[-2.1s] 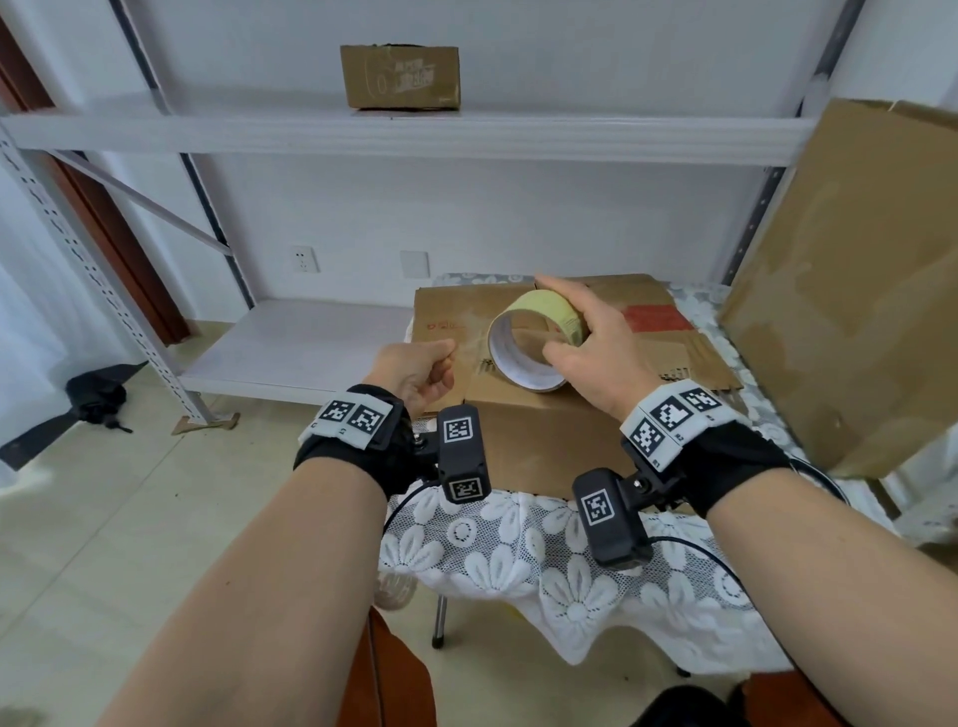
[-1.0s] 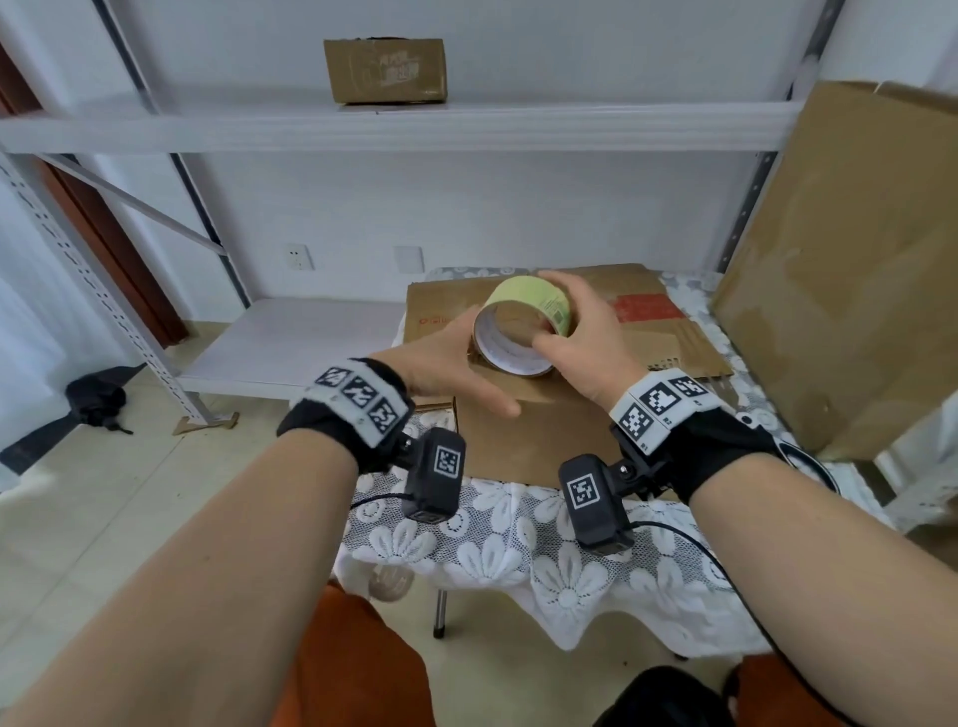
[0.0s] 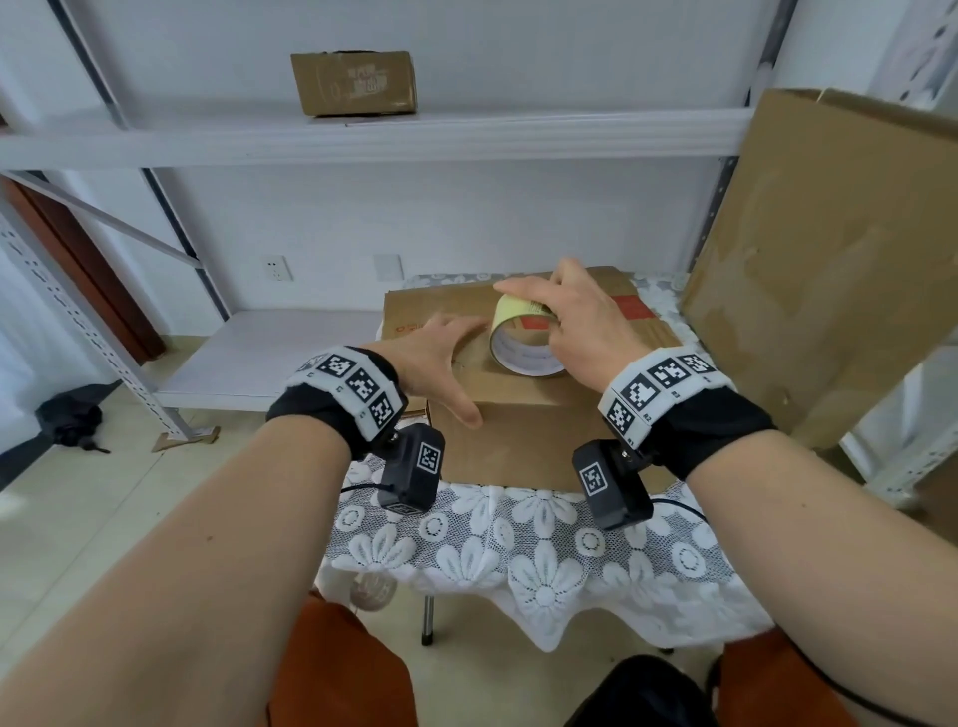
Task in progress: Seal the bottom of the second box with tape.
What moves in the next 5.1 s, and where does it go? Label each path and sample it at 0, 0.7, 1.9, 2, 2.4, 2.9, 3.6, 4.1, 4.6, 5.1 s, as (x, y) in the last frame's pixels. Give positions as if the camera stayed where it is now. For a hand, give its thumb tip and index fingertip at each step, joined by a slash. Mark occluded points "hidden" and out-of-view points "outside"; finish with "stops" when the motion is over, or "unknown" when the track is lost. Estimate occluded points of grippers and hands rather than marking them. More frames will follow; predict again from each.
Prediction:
yellowish tape roll: (527, 334) (536, 328) (570, 325) (573, 328) (589, 331) (585, 335) (586, 329) (588, 328) (607, 330) (619, 334)
small cardboard box with rounded flaps: (531, 408) (531, 407) (550, 406) stops
left hand: (481, 427)/(482, 323) (501, 424)/(495, 329) (521, 426)/(518, 330) (520, 426)/(519, 328) (518, 424)/(523, 326) (560, 430)/(553, 334) (557, 427)/(545, 333) (556, 429)/(543, 331) (551, 426)/(548, 322) (553, 428)/(554, 325)
right hand: (564, 312)/(499, 278) (571, 327)/(529, 264) (603, 321)/(572, 262) (605, 317)/(565, 272) (613, 313)/(570, 278) (608, 315)/(559, 287) (610, 326)/(610, 269) (624, 329)/(586, 273) (644, 327)/(599, 278) (651, 315)/(597, 282)

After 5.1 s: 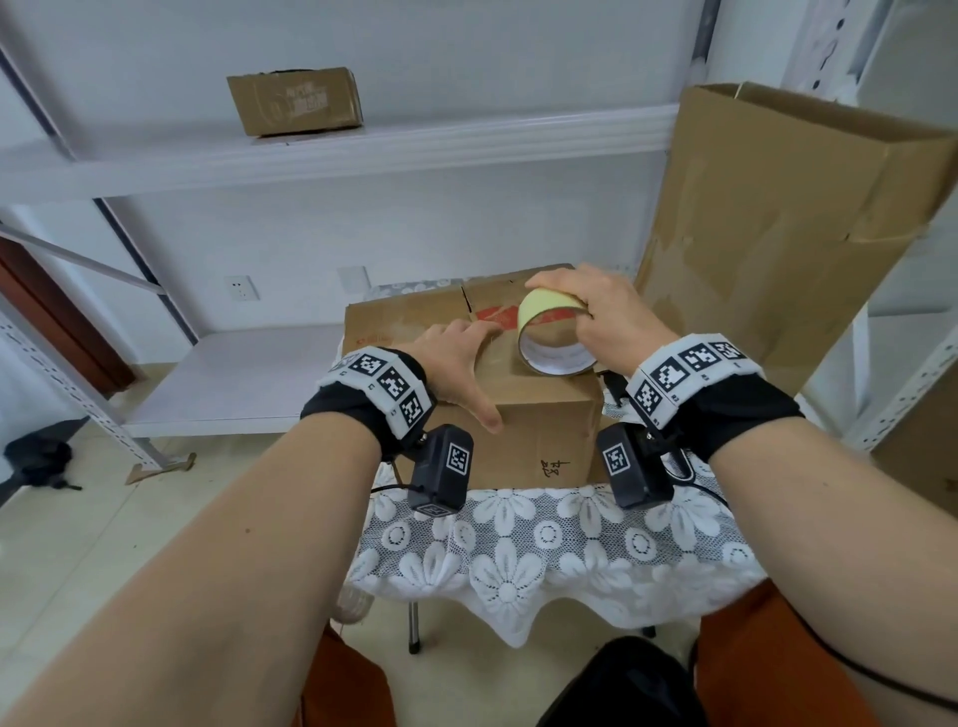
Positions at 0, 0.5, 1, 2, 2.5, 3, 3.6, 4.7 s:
yellowish tape roll: (555, 331) (555, 326) (574, 327) (594, 327) (618, 329) (630, 338) (630, 369) (625, 377)
left hand: (499, 427)/(498, 327) (535, 430)/(516, 327) (531, 429)/(515, 326) (568, 425)/(544, 321) (566, 424)/(545, 324) (565, 425)/(547, 325) (566, 425)/(547, 326) (502, 353)/(437, 323)
right hand: (584, 311)/(530, 283) (574, 319)/(551, 271) (601, 318)/(557, 275) (600, 320)/(596, 285) (647, 322)/(613, 286) (655, 326)/(620, 296) (654, 357)/(626, 335) (638, 367)/(627, 358)

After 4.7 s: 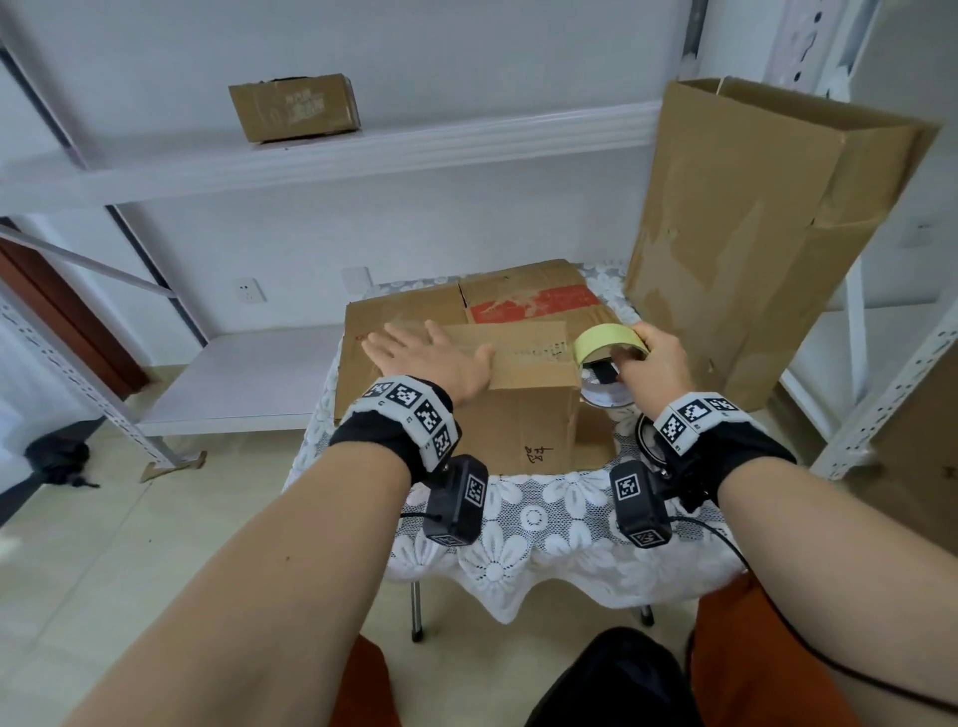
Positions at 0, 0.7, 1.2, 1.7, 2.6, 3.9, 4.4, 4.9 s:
yellowish tape roll: (609, 364) (608, 366) (604, 392) (600, 388) (585, 391) (563, 308) (560, 302) (553, 241)
small cardboard box with rounded flaps: (486, 396) (465, 367) (462, 367) (459, 374) (422, 389) (476, 397) (505, 392) (548, 311)
left hand: (489, 342)/(428, 315) (593, 368)/(582, 318) (586, 349)/(561, 307) (561, 359)/(548, 318) (537, 343)/(546, 334) (515, 304)/(501, 291) (524, 299)/(494, 315) (550, 303)/(513, 229)
right hand: (621, 354)/(611, 346) (637, 374)/(621, 341) (633, 397)/(614, 375) (614, 391)/(614, 364) (573, 402)/(589, 416) (558, 311)/(553, 302) (556, 347)/(546, 360) (557, 249)/(564, 235)

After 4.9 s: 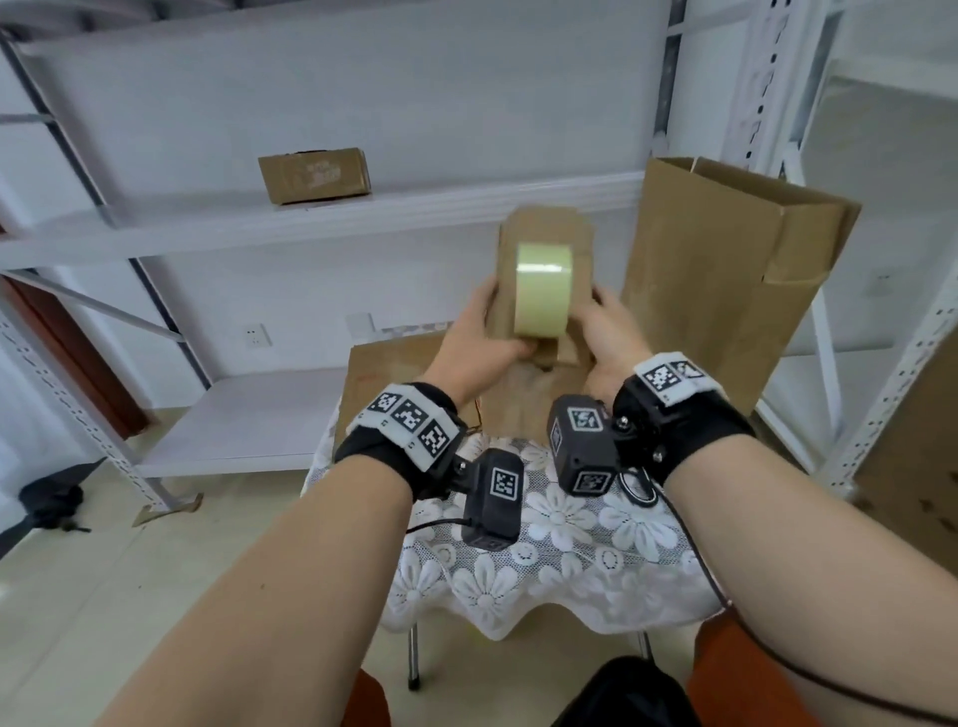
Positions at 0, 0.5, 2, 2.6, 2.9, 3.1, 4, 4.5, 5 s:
yellowish tape roll: (543, 289) (518, 284) (512, 269) (506, 256) (498, 259) (500, 260) (482, 259) (486, 261) (461, 267)
black and white scissors: hidden (614, 409) (646, 370) (593, 315) (600, 311) (608, 313) (563, 305) (564, 310) (576, 309)
left hand: (542, 342)/(509, 280) (513, 330)/(492, 299) (508, 309)/(484, 287) (499, 291)/(455, 277) (488, 295)/(447, 249) (485, 296)/(447, 258) (487, 265)/(471, 276) (488, 269)/(470, 280) (444, 266)/(453, 290)
right hand: (547, 297)/(553, 284) (618, 392)/(626, 396) (629, 348)/(632, 384) (569, 336)/(596, 317) (582, 335)/(601, 307) (594, 339)/(610, 312) (554, 330)/(569, 300) (580, 315)/(571, 305) (559, 337)/(587, 314)

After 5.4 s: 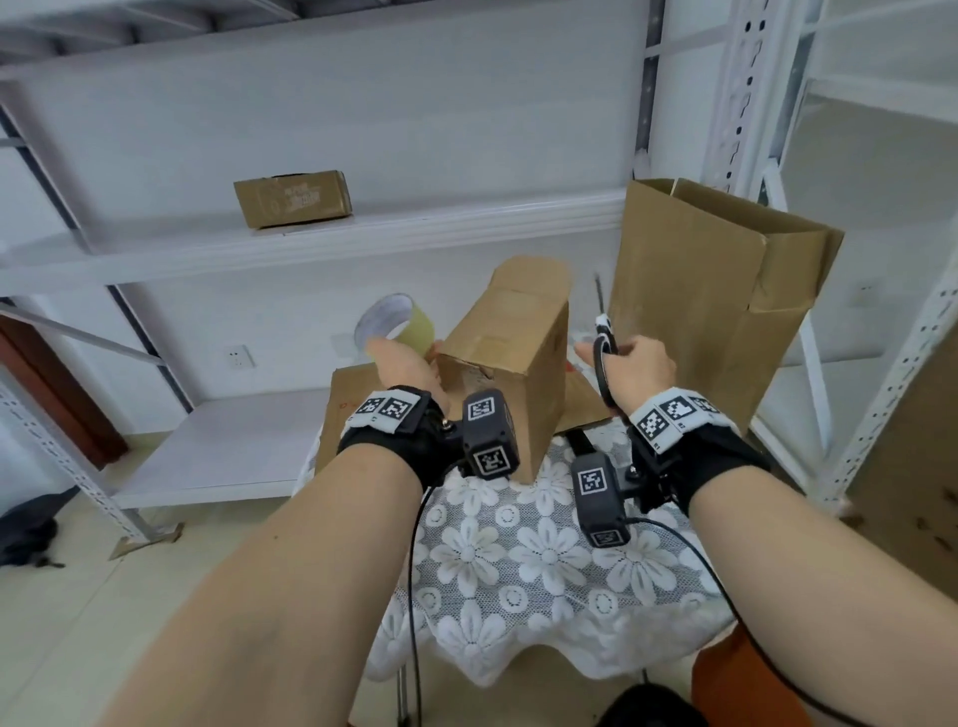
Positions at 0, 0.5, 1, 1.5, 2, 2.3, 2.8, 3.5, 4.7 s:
yellowish tape roll: (394, 327) (374, 379) (401, 346) (411, 339) (448, 349) (433, 316) (449, 217) (516, 259) (538, 340)
small cardboard box with rounded flaps: (509, 370) (509, 370) (505, 352) (524, 356) (530, 340) (534, 321) (682, 79) (744, 117) (641, 333)
black and white scissors: (603, 337) (607, 470) hidden hidden hidden hidden (621, 465) stops
tall open cardboard box: (713, 300) (713, 300) (713, 300) (713, 300) (713, 300) (713, 300) (713, 300) (848, 272) hidden
left hand: (392, 323)/(431, 332) (373, 377)/(403, 389) (399, 342)/(439, 357) (412, 338)/(459, 356) (434, 342)/(452, 362) (418, 313)/(461, 338) (424, 230)/(472, 248) (484, 280)/(521, 301) (530, 368)/(513, 374)
right hand: (577, 344)/(596, 366) (611, 452)/(613, 459) (482, 334)/(585, 279) (499, 331)/(580, 319) (494, 382)/(589, 299) (515, 362)/(606, 271) (612, 173)/(764, 55) (685, 177)/(815, 105) (616, 394)/(703, 368)

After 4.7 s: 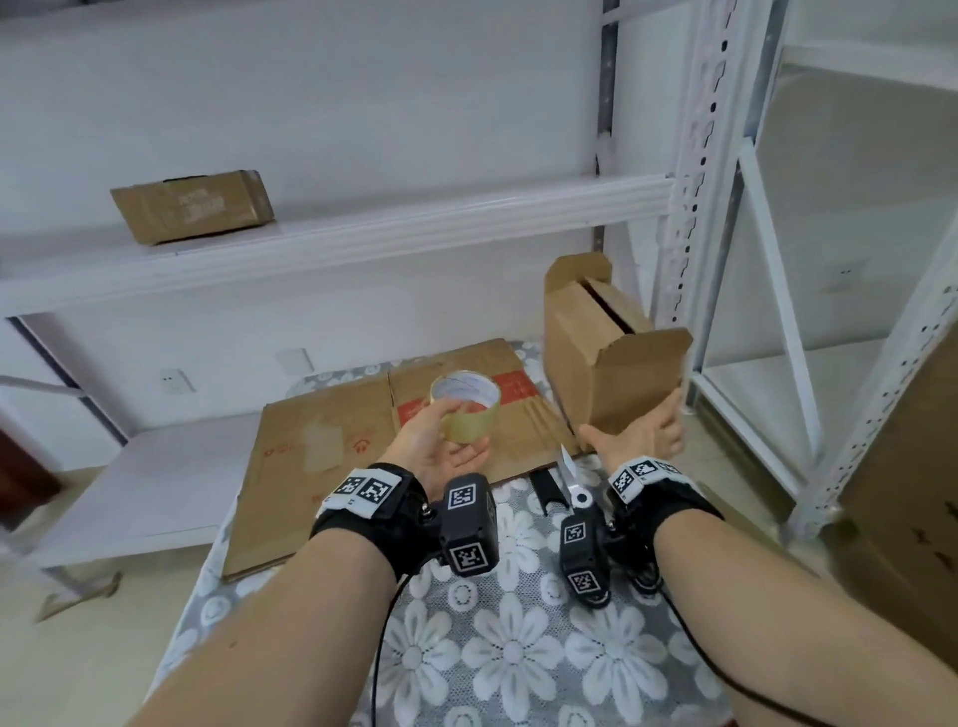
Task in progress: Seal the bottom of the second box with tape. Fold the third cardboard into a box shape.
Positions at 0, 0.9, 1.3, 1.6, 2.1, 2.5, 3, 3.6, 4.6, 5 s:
yellowish tape roll: (464, 406) (407, 616) stops
flattened cardboard with red tape: (386, 435) (386, 435) (386, 435) (386, 435) (371, 408) (280, 347) (269, 286) (292, 275) (294, 230) (309, 241)
left hand: (477, 410)/(461, 413) (439, 537)/(428, 556) (347, 521)/(329, 519) (336, 490)/(347, 501) (316, 475)/(321, 469) (265, 396)/(258, 376) (232, 314)/(230, 295) (276, 310)/(276, 288) (303, 271)/(339, 270) (294, 275)/(340, 280)
right hand: (584, 428)/(684, 393) (498, 501)/(520, 532) (480, 496)/(495, 520) (457, 487)/(472, 491) (439, 486)/(453, 438) (429, 405)/(419, 373) (308, 417)/(374, 341) (378, 388)/(367, 330) (315, 311)/(347, 275) (341, 309)/(377, 271)

